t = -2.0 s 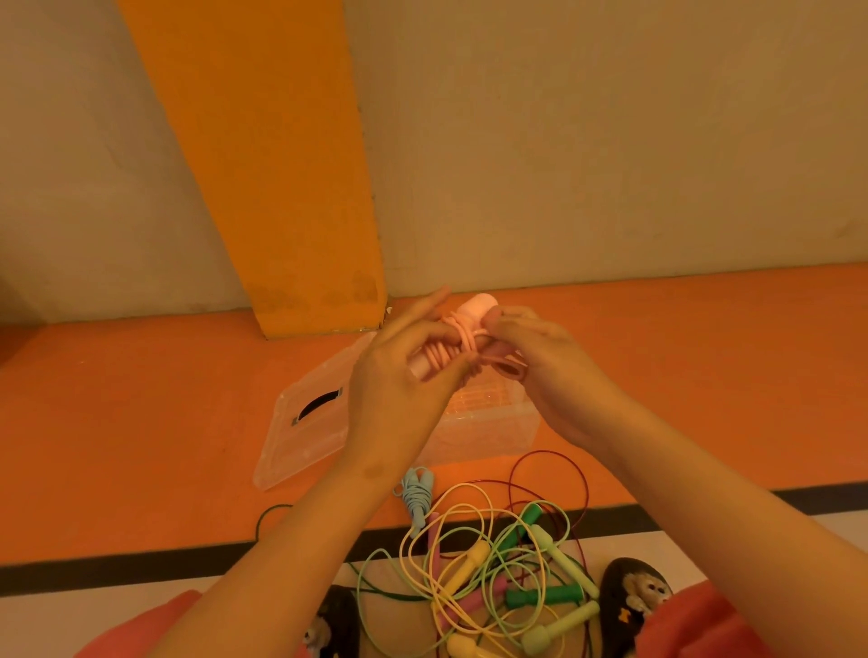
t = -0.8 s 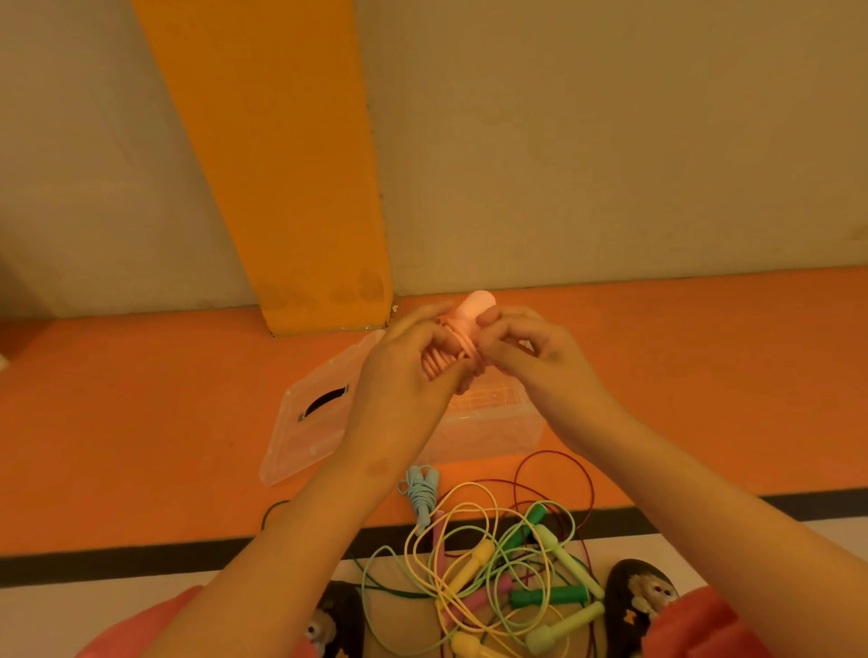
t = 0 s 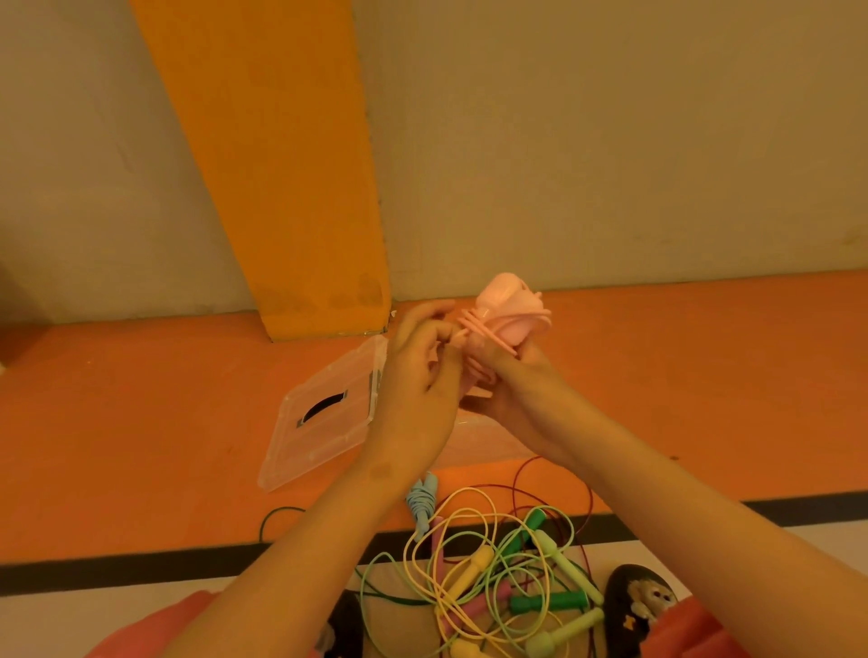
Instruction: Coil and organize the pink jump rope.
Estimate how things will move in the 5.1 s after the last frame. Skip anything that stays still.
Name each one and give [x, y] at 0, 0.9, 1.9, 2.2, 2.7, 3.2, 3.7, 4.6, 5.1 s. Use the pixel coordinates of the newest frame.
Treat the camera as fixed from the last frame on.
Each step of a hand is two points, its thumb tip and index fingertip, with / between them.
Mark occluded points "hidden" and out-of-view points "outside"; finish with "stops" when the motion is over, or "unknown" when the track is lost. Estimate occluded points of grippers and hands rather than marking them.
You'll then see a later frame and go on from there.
light pink jump rope: [494, 330] [501, 335] [508, 337] [510, 339] [496, 354] [488, 356] [500, 339] [495, 350] [489, 382]
left hand: [460, 335]/[475, 346] [452, 353]/[481, 347] [492, 375]/[484, 411] [507, 395]/[506, 418] [495, 380]/[474, 383] [481, 368]/[461, 375] [493, 408]/[503, 366] [480, 381]/[482, 416] [489, 406]/[461, 365]
right hand: [459, 342]/[456, 316] [491, 328]/[476, 322] [479, 330]/[489, 328] [486, 322]/[496, 336] [504, 296]/[464, 335] [484, 328]/[468, 333] [482, 315]/[486, 314] [480, 332]/[498, 318] [505, 346]/[473, 355]

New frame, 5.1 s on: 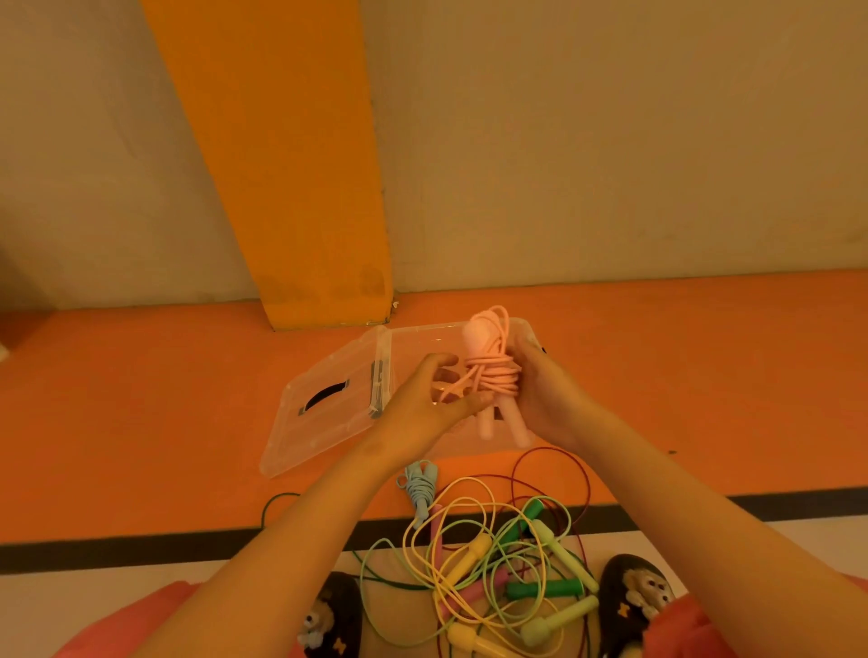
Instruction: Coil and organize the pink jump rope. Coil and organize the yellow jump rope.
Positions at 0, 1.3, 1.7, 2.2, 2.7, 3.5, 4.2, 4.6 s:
light pink jump rope: [491, 372] [499, 343] [502, 356] [457, 413] [455, 463] [449, 469] [446, 479] [446, 479]
left hand: [491, 395]/[463, 354] [514, 430]/[483, 367] [520, 420]/[481, 373] [460, 441]/[444, 419] [460, 498]/[447, 473] [458, 500]/[437, 483] [461, 584]/[455, 564] [466, 585]/[458, 580]
right hand: [507, 336]/[475, 345] [493, 355]/[494, 330] [490, 372]/[502, 342] [463, 432]/[464, 404] [466, 488]/[466, 469] [467, 502]/[465, 481] [483, 569]/[458, 548] [473, 562]/[466, 541]

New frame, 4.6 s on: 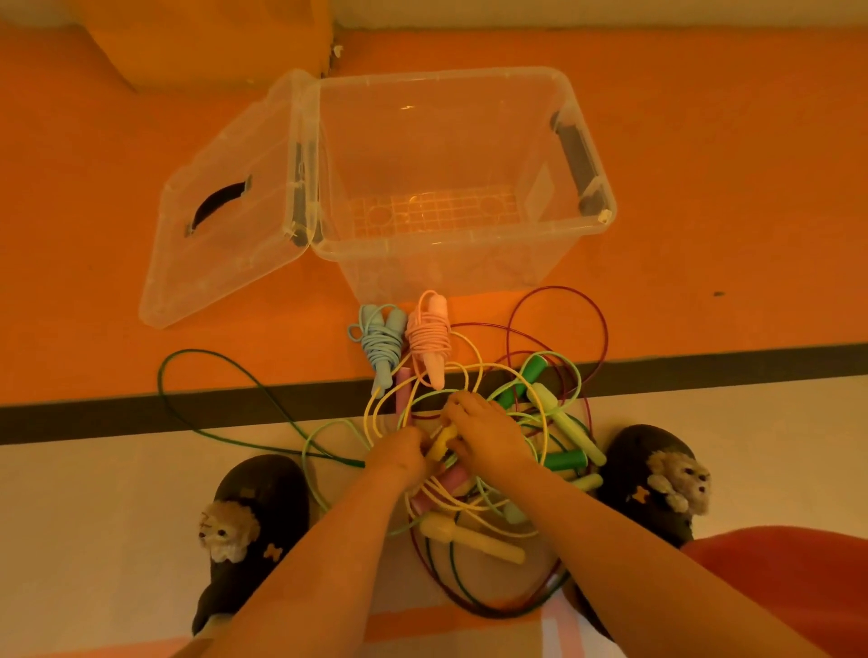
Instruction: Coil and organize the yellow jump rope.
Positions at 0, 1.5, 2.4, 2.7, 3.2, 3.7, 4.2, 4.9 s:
yellow jump rope: [442, 448] [445, 459] [678, 339] [641, 352] [611, 259] [671, 191] hidden hidden
light green jump rope: [560, 431] [560, 431] [538, 512] [603, 535] [545, 515] [515, 507] outside outside
left hand: [443, 463]/[432, 454] [427, 450]/[424, 445] [561, 310]/[550, 214] [518, 316]/[523, 321] [535, 338]/[517, 300] [600, 336]/[566, 254] [701, 150]/[723, 260] [712, 301]/outside
right hand: [454, 441]/[444, 415] [477, 516]/[468, 513] [764, 461]/[780, 425] [768, 432]/[788, 430] [740, 254]/[702, 311] [684, 243]/[655, 232] [724, 28]/[657, 6] unknown

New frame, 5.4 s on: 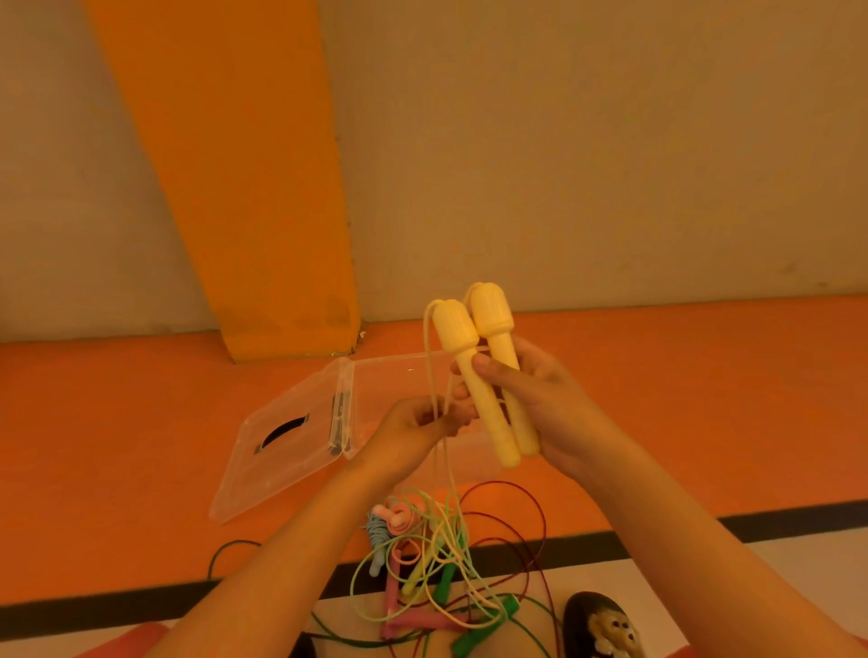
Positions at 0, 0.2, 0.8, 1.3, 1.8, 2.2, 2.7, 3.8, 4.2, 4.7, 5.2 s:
yellow jump rope: [491, 372] [539, 344] [474, 399] [473, 397] [506, 360] [538, 359] [539, 367] [518, 405] [516, 418] [542, 396] [543, 362]
light green jump rope: [423, 556] [423, 556] [423, 546] [447, 548] [451, 503] [451, 493] [432, 494] [434, 442] [391, 420] [419, 460] [434, 544]
left hand: [460, 412]/[467, 416] [436, 446]/[447, 459] [436, 342]/[459, 344] [412, 353]/[421, 351] [454, 468]/[448, 446] [428, 433]/[428, 439] [429, 454]/[440, 426] [418, 365]/[433, 383] [385, 349]/[400, 356] [386, 418]/[372, 417] [447, 496]/[439, 425]
right hand: [469, 358]/[459, 349] [521, 326]/[507, 318] [437, 426]/[442, 398] [437, 419]/[448, 389] [463, 370]/[475, 353] [499, 355]/[511, 344] [496, 373]/[509, 352] [484, 406]/[490, 387] [485, 430]/[494, 410] [506, 398]/[517, 382] [504, 359]/[517, 344]

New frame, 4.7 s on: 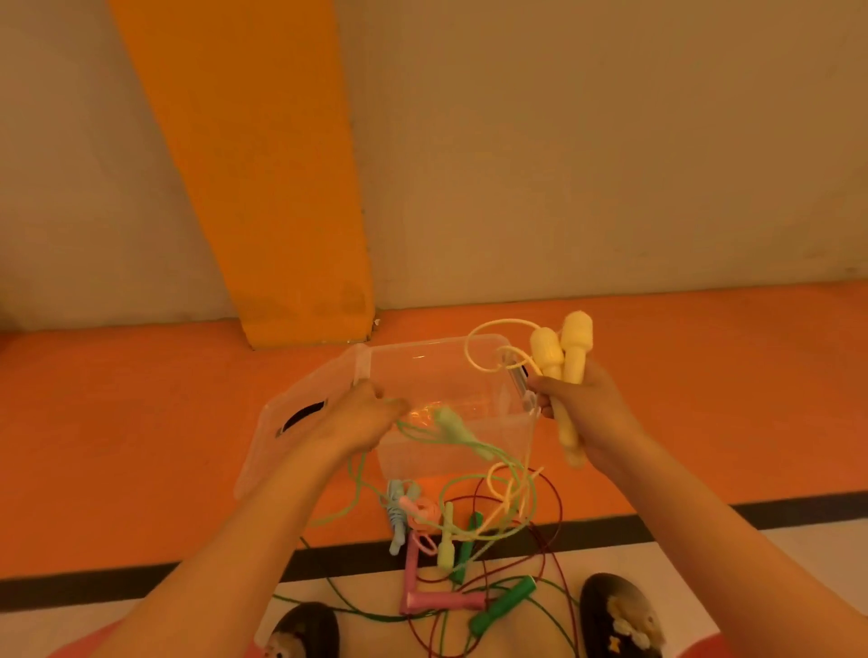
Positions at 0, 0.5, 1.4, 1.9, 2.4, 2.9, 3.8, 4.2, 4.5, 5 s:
yellow jump rope: [563, 379] [566, 343] [579, 348] [558, 382] [579, 365] [608, 320] [582, 359] [573, 383] [587, 400] [661, 371]
light green jump rope: [441, 441] [455, 522] [468, 460] [454, 394] [459, 458] [498, 513] [484, 431] [467, 389] [447, 366] [411, 389]
left hand: [407, 400]/[393, 399] [468, 477]/[458, 408] [469, 409]/[467, 413] [427, 321]/[442, 328] [418, 430]/[386, 418] [491, 494]/[477, 466] [486, 353]/[504, 364] [437, 313]/[459, 311] [378, 289]/[396, 278] [361, 365]/[377, 367]
right hand: [527, 381]/[537, 365] [526, 341]/[540, 326] [539, 349]/[550, 329] [527, 392]/[535, 369] [542, 366]/[554, 349] [565, 314]/[577, 305] [549, 368]/[560, 343] [550, 401]/[561, 378] [580, 426]/[591, 400] [635, 386]/[641, 364]

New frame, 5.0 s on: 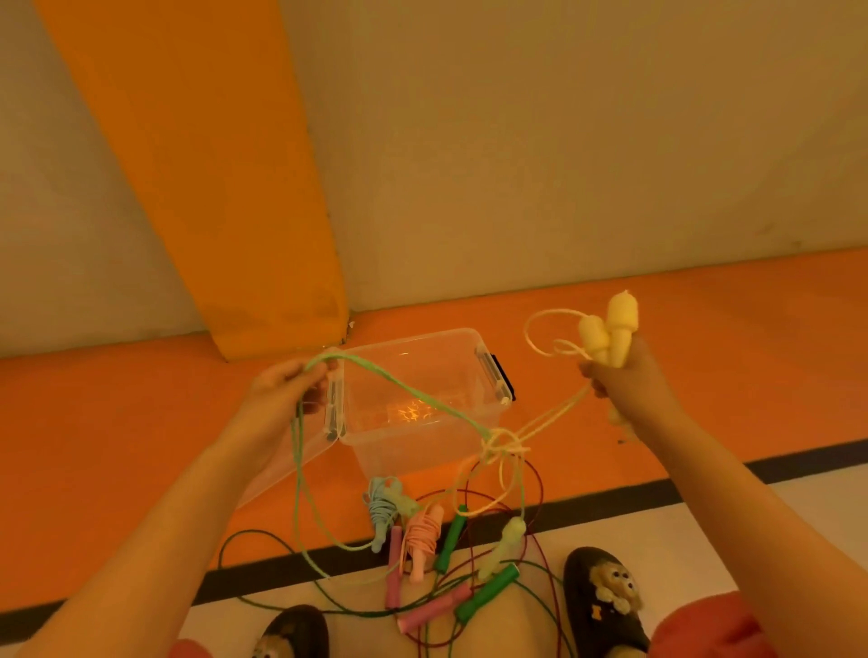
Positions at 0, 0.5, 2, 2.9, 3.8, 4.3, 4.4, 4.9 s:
yellow jump rope: [609, 351] [565, 298] [514, 340] [513, 384] [551, 332] [542, 303] [537, 300] [533, 294]
light green jump rope: [373, 387] [444, 524] [454, 424] [416, 398] [407, 460] [448, 523] [448, 523] [499, 503]
left hand: [323, 367]/[339, 368] [408, 500]/[391, 462] [440, 340]/[461, 352] [373, 298]/[389, 308] [321, 454]/[307, 474] [403, 503]/[394, 474] [443, 489]/[433, 459] [499, 467]/[479, 480]
right hand: [586, 367]/[591, 346] [531, 317]/[539, 279] [494, 357]/[491, 341] [499, 412]/[504, 385] [527, 347]/[534, 331] [507, 318]/[519, 279] [504, 314]/[517, 279] [503, 307]/[516, 267]

